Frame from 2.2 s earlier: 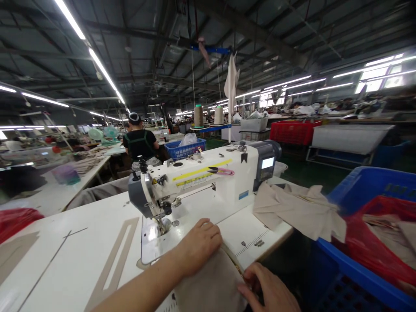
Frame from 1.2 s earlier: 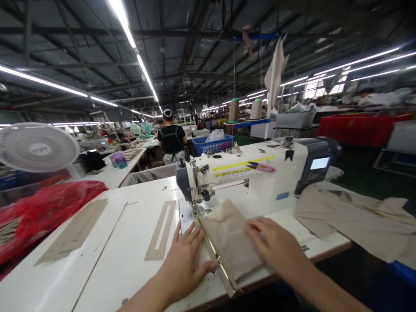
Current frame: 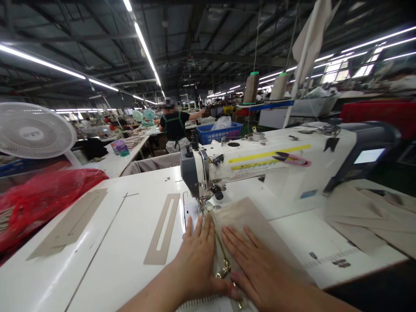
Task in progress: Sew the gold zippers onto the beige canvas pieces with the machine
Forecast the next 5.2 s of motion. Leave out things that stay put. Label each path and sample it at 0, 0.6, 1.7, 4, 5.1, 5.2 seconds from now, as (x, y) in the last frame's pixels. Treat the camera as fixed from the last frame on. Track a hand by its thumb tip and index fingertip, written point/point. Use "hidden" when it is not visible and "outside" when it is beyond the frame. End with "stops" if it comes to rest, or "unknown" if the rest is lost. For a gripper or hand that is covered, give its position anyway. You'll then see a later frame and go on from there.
beige canvas piece with gold zipper: (250, 244) (245, 245) (241, 247) (248, 242) (239, 221) (239, 221)
beige slotted rectangular strip: (164, 227) (164, 227) hidden (215, 246) (211, 232) (210, 231)
left hand: (241, 297)/(217, 220) (236, 304)/(223, 245) unknown
right hand: (234, 257)/(223, 225) (224, 237)/(214, 219) (217, 245)/(206, 223) (216, 244)/(210, 221) (222, 233)/(207, 211) (223, 232)/(207, 211)

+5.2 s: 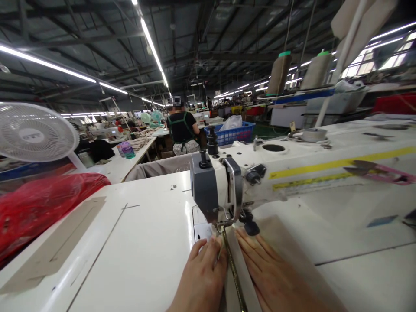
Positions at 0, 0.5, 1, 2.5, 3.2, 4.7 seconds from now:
beige canvas piece with gold zipper: (280, 264) (280, 266) (279, 266) (267, 231) (264, 224) (268, 239)
beige slotted rectangular strip: (235, 279) (237, 279) (237, 282) (227, 243) (225, 237) (224, 241)
left hand: (224, 263)/(232, 248) (223, 266)/(234, 250) (224, 261)/(234, 250) (217, 252)/(226, 250) (230, 290)/(236, 282) (223, 290)/(223, 300)
right hand: (252, 275)/(228, 243) (252, 279)/(228, 243) (246, 272)/(224, 241) (239, 258)/(218, 240) (231, 246)/(227, 247) (230, 235)/(227, 234)

